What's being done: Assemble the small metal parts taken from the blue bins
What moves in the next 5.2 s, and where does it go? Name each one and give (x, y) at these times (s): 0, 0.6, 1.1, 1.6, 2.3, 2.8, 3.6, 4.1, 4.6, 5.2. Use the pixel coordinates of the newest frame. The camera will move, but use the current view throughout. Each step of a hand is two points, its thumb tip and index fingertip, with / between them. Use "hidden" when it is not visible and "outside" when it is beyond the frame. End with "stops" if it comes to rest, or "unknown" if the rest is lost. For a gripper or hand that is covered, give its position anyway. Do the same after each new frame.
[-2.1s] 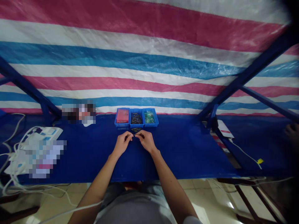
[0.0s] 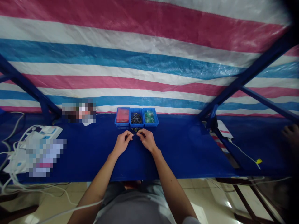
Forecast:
small dark metal pin: (135, 134) (140, 128) (142, 121) hidden hidden hidden hidden hidden hidden hidden
right hand: (138, 134)/(137, 135) (142, 128)/(141, 127) (143, 122)/(140, 121) (137, 132)/(135, 132) (138, 132)/(135, 132) (140, 130)/(137, 129) (136, 133)/(136, 133) (136, 134)/(136, 134) (135, 135)/(135, 135) (135, 135)/(132, 136)

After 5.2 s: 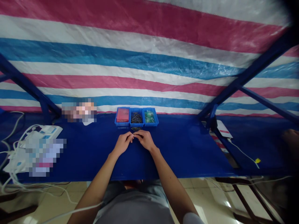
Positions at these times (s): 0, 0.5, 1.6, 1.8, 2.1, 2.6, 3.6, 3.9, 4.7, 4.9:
right hand: (135, 135)/(132, 136) (136, 135)/(134, 138) (135, 135)/(133, 136) (135, 135)/(133, 137) (135, 135)/(134, 138) (135, 134)/(134, 138) (135, 133)/(138, 140) (135, 134)/(136, 139) stops

